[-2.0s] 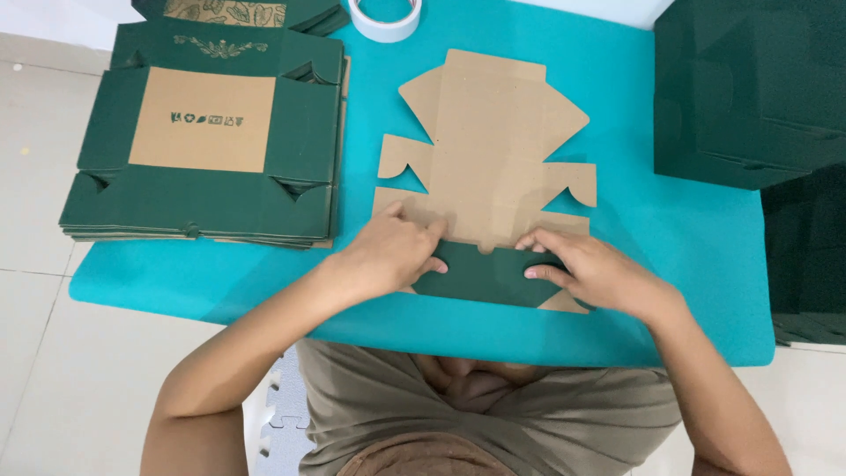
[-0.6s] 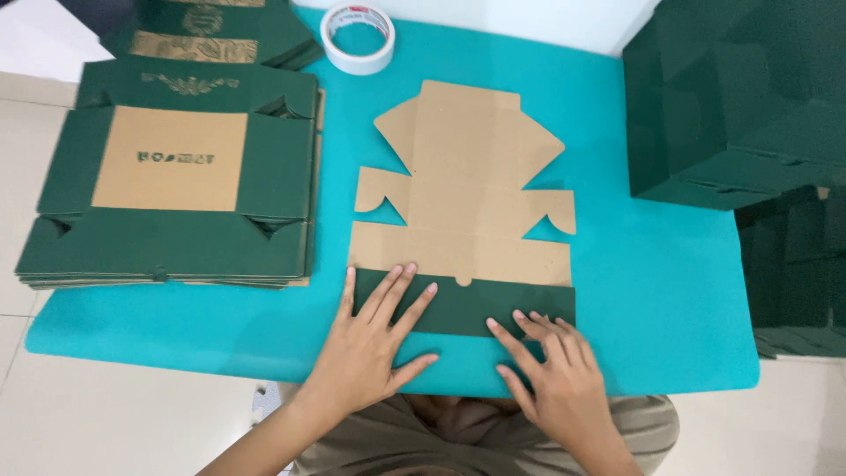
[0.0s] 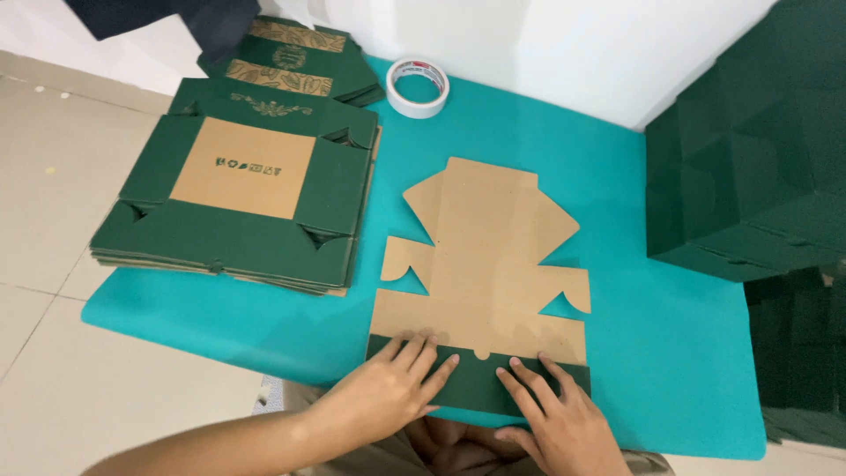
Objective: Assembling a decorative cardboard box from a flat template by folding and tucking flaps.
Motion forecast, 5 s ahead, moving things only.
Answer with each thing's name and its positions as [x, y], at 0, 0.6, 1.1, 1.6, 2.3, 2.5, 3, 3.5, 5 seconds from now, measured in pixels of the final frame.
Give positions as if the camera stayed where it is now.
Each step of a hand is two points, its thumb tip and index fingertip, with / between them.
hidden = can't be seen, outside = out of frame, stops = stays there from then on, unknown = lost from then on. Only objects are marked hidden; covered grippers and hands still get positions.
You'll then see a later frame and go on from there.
green and brown cardboard box template: [485, 282] [502, 251] [489, 245] [497, 250] [486, 271] [488, 275] stops
left hand: [429, 400]/[449, 353] [466, 221]/[469, 209] [466, 257]/[465, 214] [486, 269]/[486, 226] [478, 259]/[499, 227] [491, 274]/[503, 228] [498, 289]/[509, 235] [495, 289]/[506, 235] [505, 276]/[529, 280]
right hand: [492, 433]/[501, 368] [563, 253]/[574, 258] [525, 249]/[517, 221] [500, 300]/[506, 250] [453, 327]/[504, 286] [448, 329]/[502, 286] [579, 295]/[581, 260] [558, 290]/[545, 249] [568, 307]/[569, 295]

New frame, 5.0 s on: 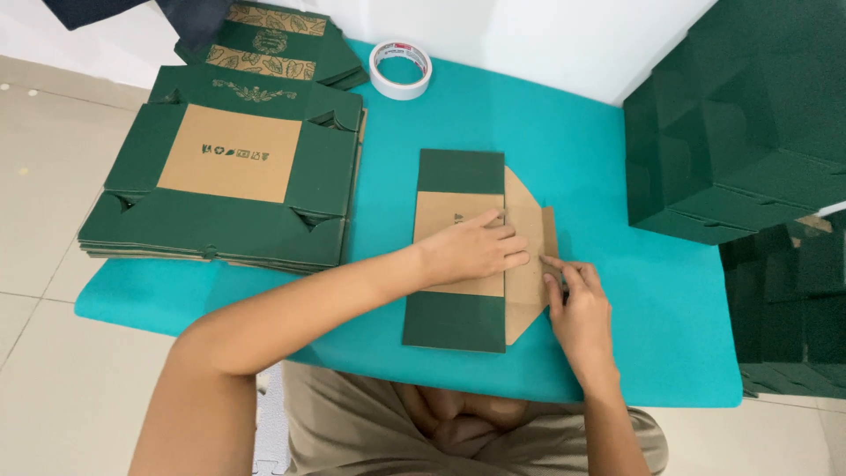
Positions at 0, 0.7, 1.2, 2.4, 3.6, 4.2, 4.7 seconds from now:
green and brown cardboard box template: [473, 251] [446, 243] [458, 250] [461, 245] [460, 242] [492, 247] [500, 242]
left hand: [489, 248]/[513, 250] [345, 219]/[359, 221] [370, 246]/[372, 223] [499, 347]/[494, 289] [485, 335]/[483, 276] [473, 332]/[470, 295] [493, 279]/[482, 279]
right hand: [551, 273]/[551, 262] [566, 275]/[563, 253] [575, 329]/[551, 294] [546, 319]/[550, 294] [495, 334]/[496, 285] [548, 331]/[540, 293] [529, 334]/[521, 297]

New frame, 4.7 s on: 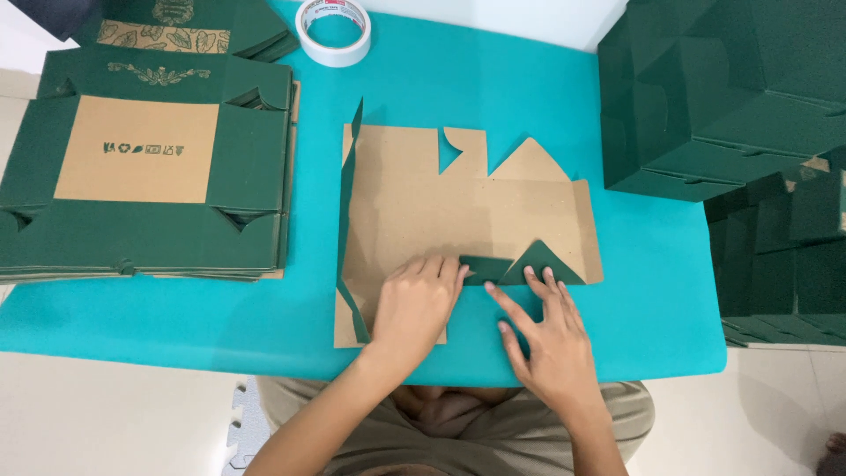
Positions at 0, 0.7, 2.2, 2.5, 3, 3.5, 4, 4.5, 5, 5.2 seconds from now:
green and brown cardboard box template: [465, 227] [467, 225] [446, 234] stops
left hand: [460, 269]/[448, 270] [474, 332]/[460, 276] [362, 275]/[328, 233] [396, 328]/[407, 288] [382, 341]/[363, 281] [303, 369]/[290, 291] [296, 275]/[286, 226] [319, 346]/[319, 285] [301, 341]/[269, 287] [308, 333]/[271, 289]
right hand: [503, 325]/[492, 286] [491, 320]/[490, 278] [447, 332]/[437, 293] [451, 335]/[438, 294] [452, 335]/[437, 293] [457, 336]/[442, 294] stops

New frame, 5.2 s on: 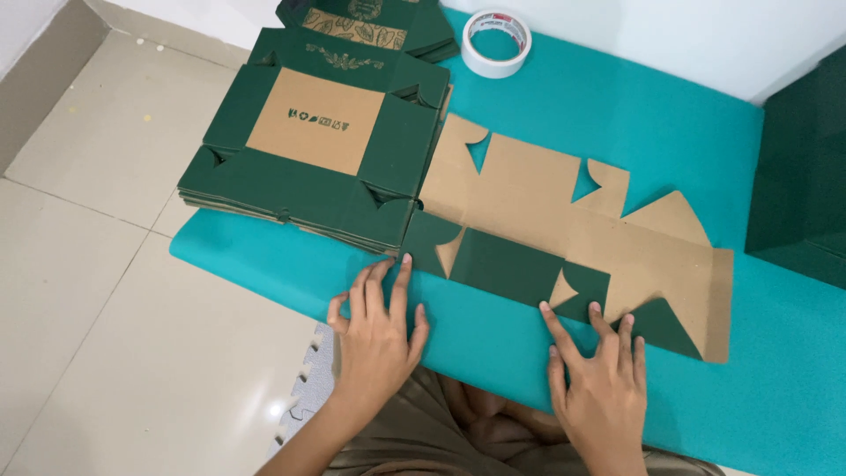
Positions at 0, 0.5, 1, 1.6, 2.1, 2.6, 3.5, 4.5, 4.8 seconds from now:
green and brown cardboard box template: [568, 247] [601, 252] [620, 237] [607, 241] [611, 251] [590, 242] [563, 224] [548, 228] [543, 227]
left hand: [419, 306]/[401, 258] [472, 274]/[460, 220] [483, 209]/[500, 162] [558, 266]/[580, 235] [552, 395]/[567, 380] [407, 250]/[418, 234] [429, 166]/[435, 141] [612, 358]/[630, 307] [611, 353]/[626, 308]
right hand: [555, 354]/[550, 310] [558, 345]/[557, 303] [680, 362]/[696, 339] [663, 350]/[678, 339] [654, 357]/[657, 318] [555, 378]/[549, 333] [719, 340]/[710, 308] [659, 376]/[685, 302] [692, 324]/[703, 289]

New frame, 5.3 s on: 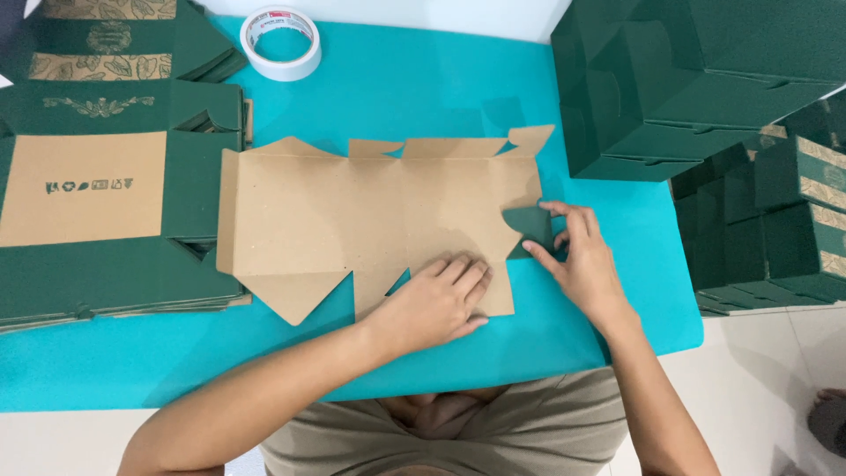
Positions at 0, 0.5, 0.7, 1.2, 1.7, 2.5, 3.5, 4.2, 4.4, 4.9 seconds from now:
left hand: [489, 320]/[485, 273] [490, 322]/[486, 277] [486, 323]/[489, 275] [435, 324]/[461, 266] [437, 246]/[440, 215] [461, 308]/[458, 252] [428, 332]/[415, 272] [379, 276]/[364, 227] [384, 305]/[381, 271] [380, 321]/[352, 282]
right hand: [527, 245]/[547, 203] [528, 288]/[514, 262] [516, 293]/[515, 263] [516, 298]/[526, 261] [514, 304]/[513, 261] [517, 300]/[508, 263] [512, 306]/[511, 276] [441, 321]/[416, 284] stops

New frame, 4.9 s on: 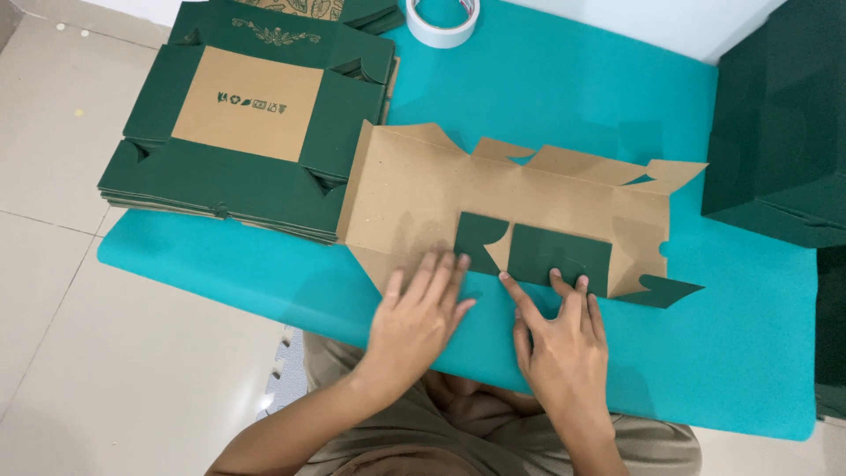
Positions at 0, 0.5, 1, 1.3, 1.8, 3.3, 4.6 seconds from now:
green and brown cardboard box template: [506, 216] [508, 217] [510, 214] [509, 215] [508, 214] [515, 216] [469, 202]
left hand: [470, 297]/[456, 252] [382, 276]/[396, 253] [397, 238]/[388, 216] [405, 267]/[425, 235] [450, 306]/[440, 246] [373, 251]/[355, 206] [515, 275]/[512, 251]
right hand: [523, 317]/[511, 272] [525, 319]/[513, 274] [528, 322]/[514, 273] [528, 323]/[513, 275] [530, 324]/[511, 274] [525, 321]/[516, 276] [610, 300]/[618, 290]

